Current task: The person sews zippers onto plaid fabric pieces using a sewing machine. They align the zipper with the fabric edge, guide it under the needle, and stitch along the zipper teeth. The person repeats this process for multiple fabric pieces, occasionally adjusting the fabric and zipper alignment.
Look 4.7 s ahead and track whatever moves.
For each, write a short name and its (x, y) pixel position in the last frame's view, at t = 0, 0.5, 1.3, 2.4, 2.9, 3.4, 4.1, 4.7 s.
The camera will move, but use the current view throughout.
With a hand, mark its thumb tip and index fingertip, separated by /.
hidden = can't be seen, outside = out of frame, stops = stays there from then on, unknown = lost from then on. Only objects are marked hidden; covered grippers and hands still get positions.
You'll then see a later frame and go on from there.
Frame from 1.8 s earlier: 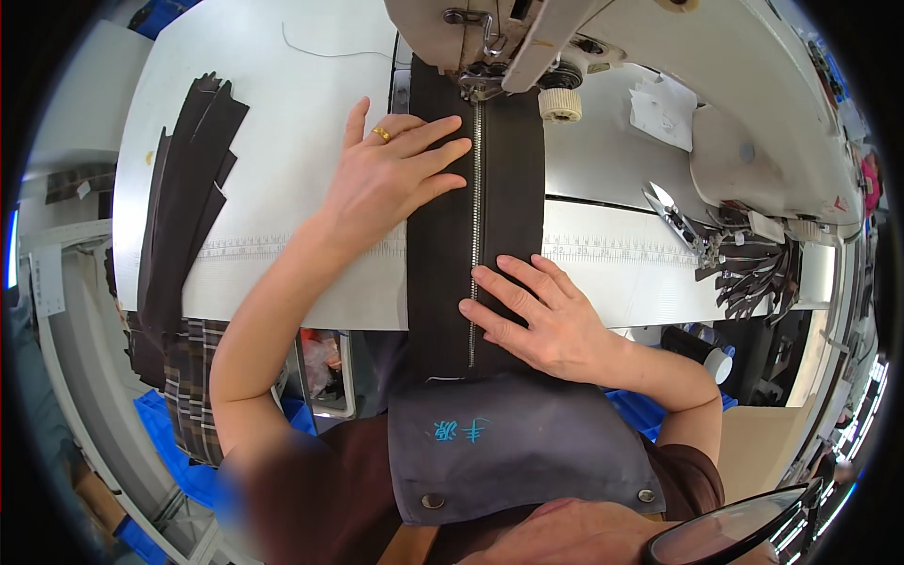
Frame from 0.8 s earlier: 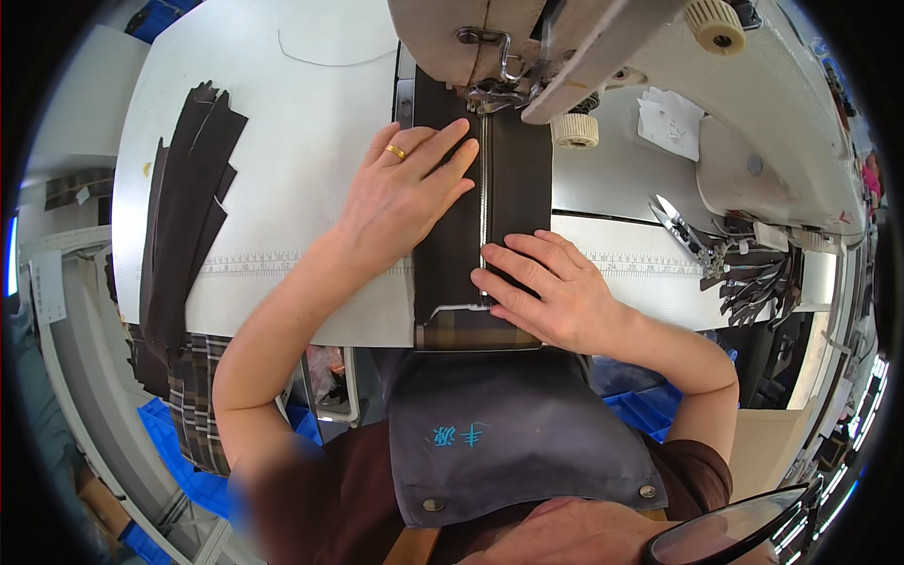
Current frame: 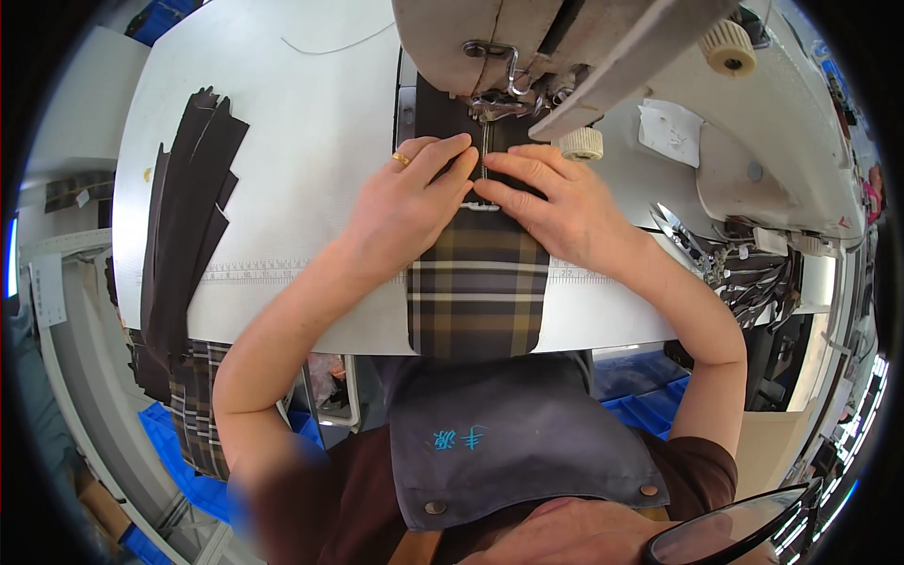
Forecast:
plaid panel with zipper and dark facings: (480, 191) (479, 184) (463, 200) (471, 168) (466, 202) (468, 198) (468, 189) (467, 186)
left hand: (461, 188)/(473, 152) (454, 162)/(466, 127) (452, 131)/(459, 119) (461, 122)/(463, 117) (456, 130)/(465, 122) (431, 143)/(463, 132) (441, 132)/(463, 125) (440, 127)/(463, 121)
right hand: (517, 209)/(481, 184) (535, 153)/(522, 125) (481, 142)/(488, 128) (500, 211)/(482, 188) (470, 232)/(465, 171) (524, 171)/(488, 140) (524, 159)/(493, 132) (521, 157)/(492, 131)

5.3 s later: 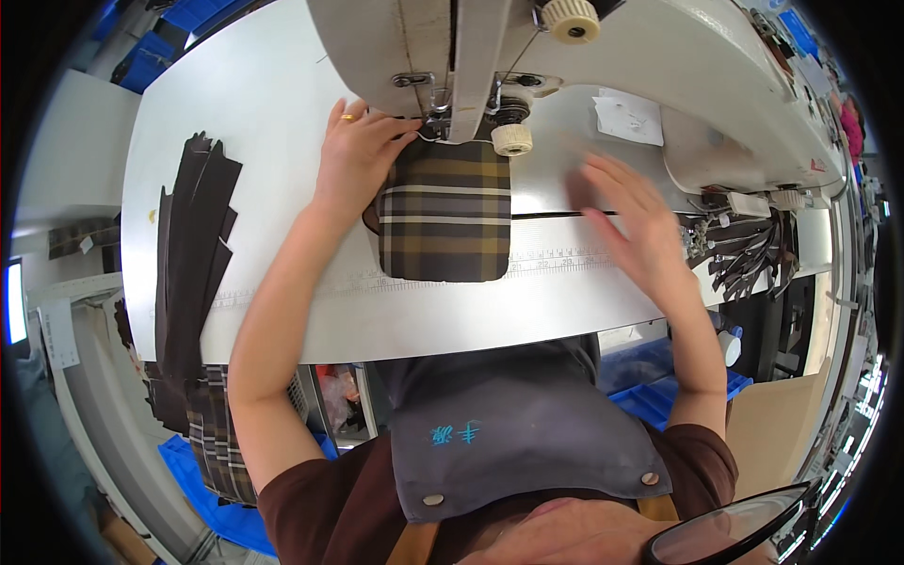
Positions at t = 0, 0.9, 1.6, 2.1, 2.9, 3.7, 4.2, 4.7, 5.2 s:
plaid panel with zipper and dark facings: (445, 191) (368, 258) (350, 257) (343, 300) hidden hidden hidden hidden hidden
metal thread snips: (610, 233) (549, 262) (523, 205) hidden hidden hidden (642, 208) stops
plaid panel with slot opening: (213, 431) (213, 431) (213, 431) (213, 431) (249, 409) (353, 473) (393, 248) (408, 212) (424, 222)
left hand: (395, 145)/(411, 126) (403, 348)/(404, 348) (343, 333)/(334, 296) (313, 264)/(312, 290) (229, 370)/(215, 364) (88, 307)/(80, 102) (342, 161)/(303, 113) (365, 178)/(360, 151) (411, 172)/(421, 148)
right hand: (600, 209)/(591, 167) (558, 257)/(566, 232) (527, 212)/(521, 181) (488, 278)/(459, 249) (492, 256)/(470, 225) (448, 274)/(414, 255) (481, 294)/(442, 263) (473, 174)/(436, 157) (480, 168)/(455, 148)

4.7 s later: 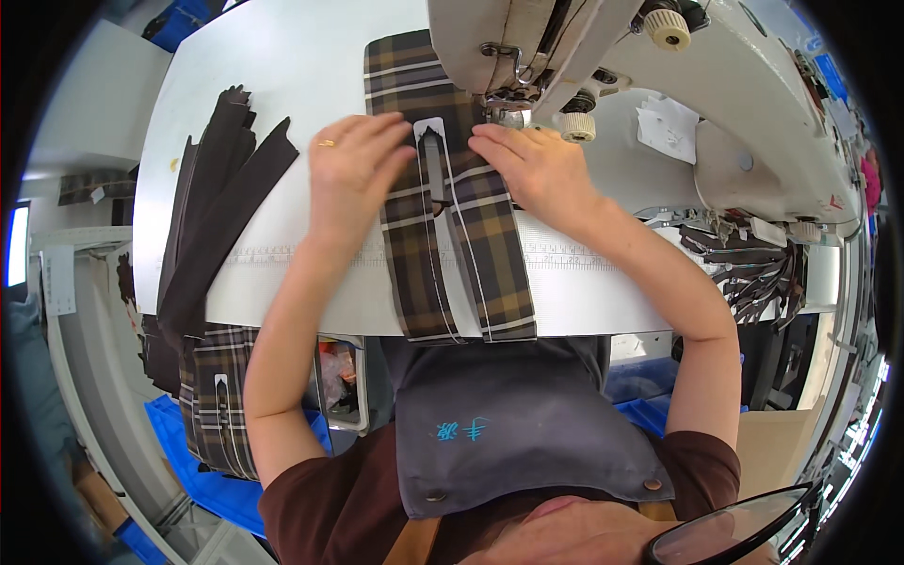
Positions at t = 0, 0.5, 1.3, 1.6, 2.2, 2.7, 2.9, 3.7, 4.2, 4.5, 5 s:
plaid panel with slot opening: (445, 191) (459, 203) (490, 207) (493, 208) (487, 215) (499, 187) (499, 187) (499, 187) (487, 218) stops
dark zipper with metal teeth: hidden hidden hidden hidden (696, 243) (672, 276) (599, 304) (520, 258) (519, 236) (504, 232) (502, 233)
left hand: (403, 152)/(402, 125) (450, 153)/(463, 130) (483, 188)/(478, 143) (487, 187)/(485, 144) (462, 169)/(466, 138) (606, 293)/(618, 238) (586, 328)/(584, 339) (521, 343)/(545, 338) (470, 174)/(478, 142) (459, 166)/(471, 143) (461, 172)/(479, 147)
right hand: (510, 164)/(477, 141) (517, 158)/(496, 135) (552, 137)/(557, 133) (554, 134)/(558, 131) (717, 263)/(719, 248) (647, 312)/(649, 296) (604, 333)/(613, 315) (546, 193)/(527, 168) (543, 176)/(536, 165) (515, 178)/(508, 163) (513, 181)/(503, 164)

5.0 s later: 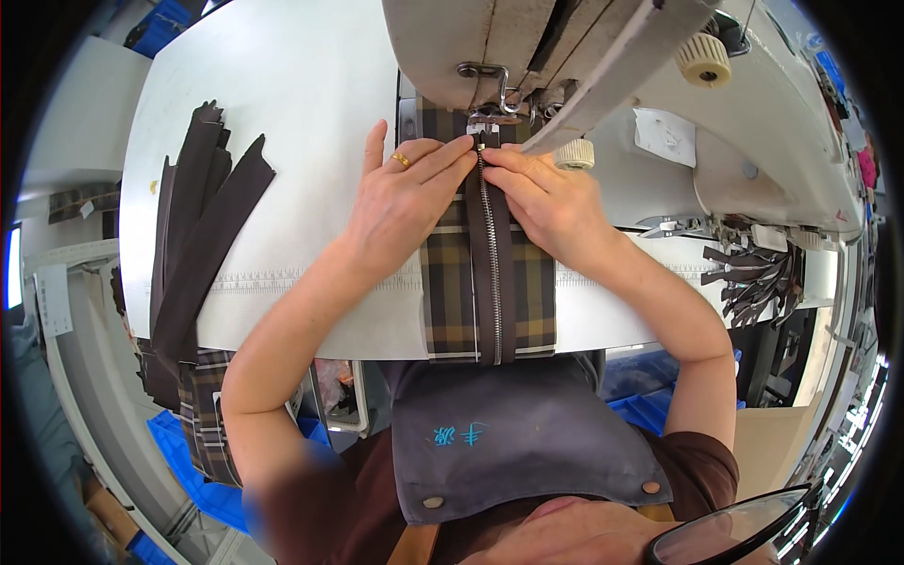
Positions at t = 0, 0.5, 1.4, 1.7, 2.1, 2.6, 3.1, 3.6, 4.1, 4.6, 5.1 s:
plaid panel with slot opening: (480, 233) (480, 231) (475, 209) (480, 215) (475, 213) (478, 219) (476, 222) (480, 228) (513, 255) (519, 260) (520, 262)
dark fabric strip: hidden hidden hidden (260, 255) (279, 243) (225, 268) (383, 342) (382, 337) (441, 276) (435, 266) (435, 268)
stack of dark fabric strips: (199, 222) (199, 222) (199, 222) (190, 241) (205, 240) (191, 241) (212, 223) stops
left hand: (449, 183)/(467, 157) (450, 186)/(470, 157) (327, 209)/(325, 183) (303, 283)/(288, 242) (329, 249)/(314, 200) (242, 175)/(242, 167) (369, 378)/(397, 338) (358, 310)/(392, 288) (430, 178)/(470, 154) (433, 180)/(471, 156) (426, 175)/(467, 153)
right hand: (504, 192)/(493, 175) (505, 187)/(494, 167) (507, 181)/(500, 146) (506, 184)/(501, 149) (497, 180)/(494, 146) (501, 178)/(499, 147) (494, 181)/(492, 149) (495, 184)/(495, 153) stops

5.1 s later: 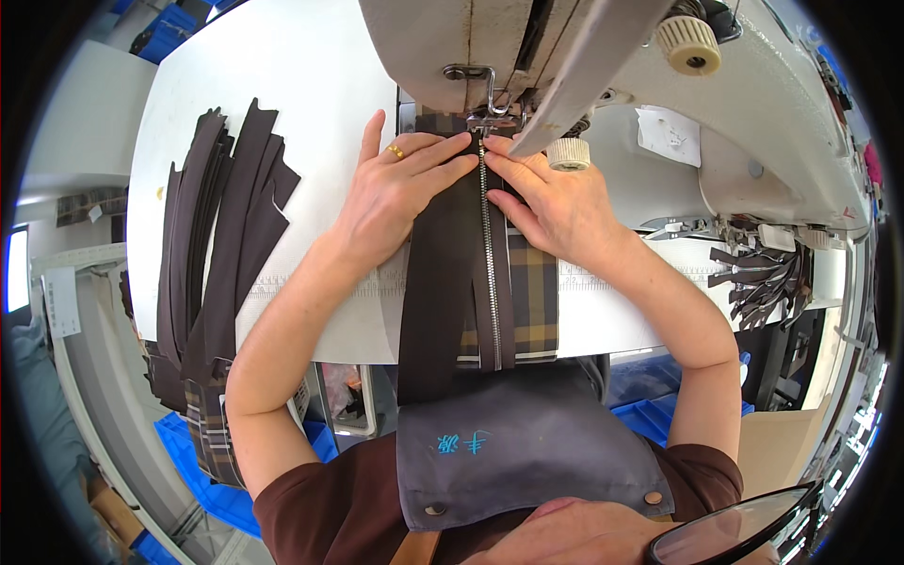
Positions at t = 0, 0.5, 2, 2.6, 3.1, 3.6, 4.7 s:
plaid panel with slot opening: (523, 266) (524, 263) (520, 242) (519, 242) (522, 248) (523, 242) (527, 249)
left hand: (427, 179)/(468, 157) (429, 187)/(479, 161) (410, 189)/(473, 153) (402, 189)/(473, 150) (420, 184)/(480, 152) (410, 182)/(481, 153) (416, 177)/(480, 149)
right hand: (495, 198)/(495, 162) (497, 195)/(495, 162) (876, 214)/(872, 209) (875, 246)/(872, 234) (532, 170)/(497, 138) (538, 137)/(541, 138) (526, 164)/(505, 142)

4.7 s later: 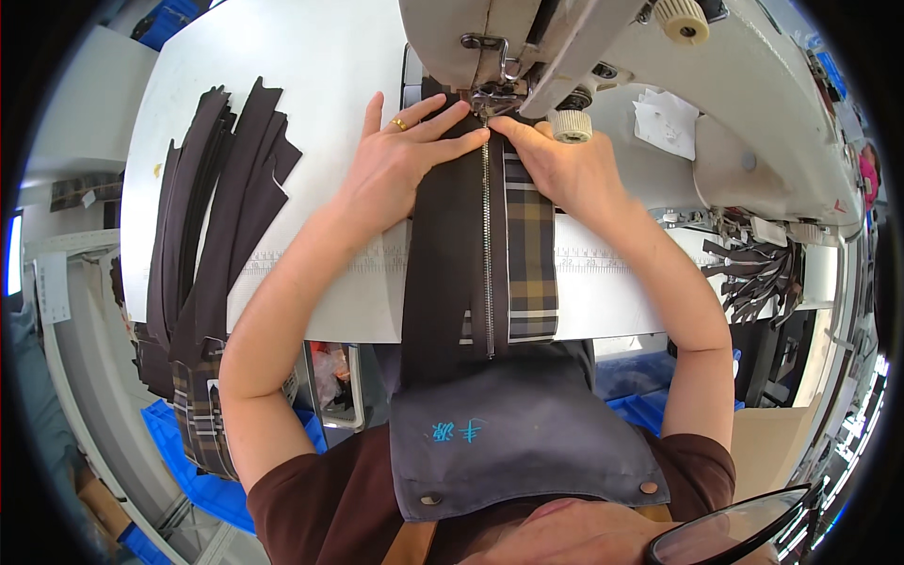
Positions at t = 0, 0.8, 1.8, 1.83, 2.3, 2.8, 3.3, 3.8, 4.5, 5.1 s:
plaid panel with slot opening: (523, 233) (523, 209) (525, 218) (525, 219) (524, 228) (524, 220) (523, 216) (522, 214) (523, 200) (492, 264)
dark zipper with metal teeth: (489, 237) (503, 242) (505, 243) (505, 244) (494, 253) (492, 248) (490, 238) (490, 236) (487, 208) (485, 169)
dark fabric strip: (442, 247) (450, 251) (452, 251) (452, 251) (454, 256) (456, 251) (455, 250) (454, 244) (452, 229) (446, 176)
left hand: (415, 159)/(479, 133) (451, 329)/(464, 298) (440, 334)/(469, 309) (439, 335)/(469, 310) (441, 332)/(471, 309) (433, 335)/(470, 312) (452, 181)/(464, 151) (464, 179)/(471, 147) (465, 194)/(473, 146) (466, 183)/(473, 137)
right hand: (523, 150)/(504, 127) (518, 340)/(496, 325) (520, 346)/(503, 334) (522, 346)/(507, 337) (501, 357)/(492, 349) (515, 343)/(497, 321) (512, 345)/(489, 329) (514, 346)/(489, 323) (503, 321)/(482, 281) (501, 241)/(484, 208)

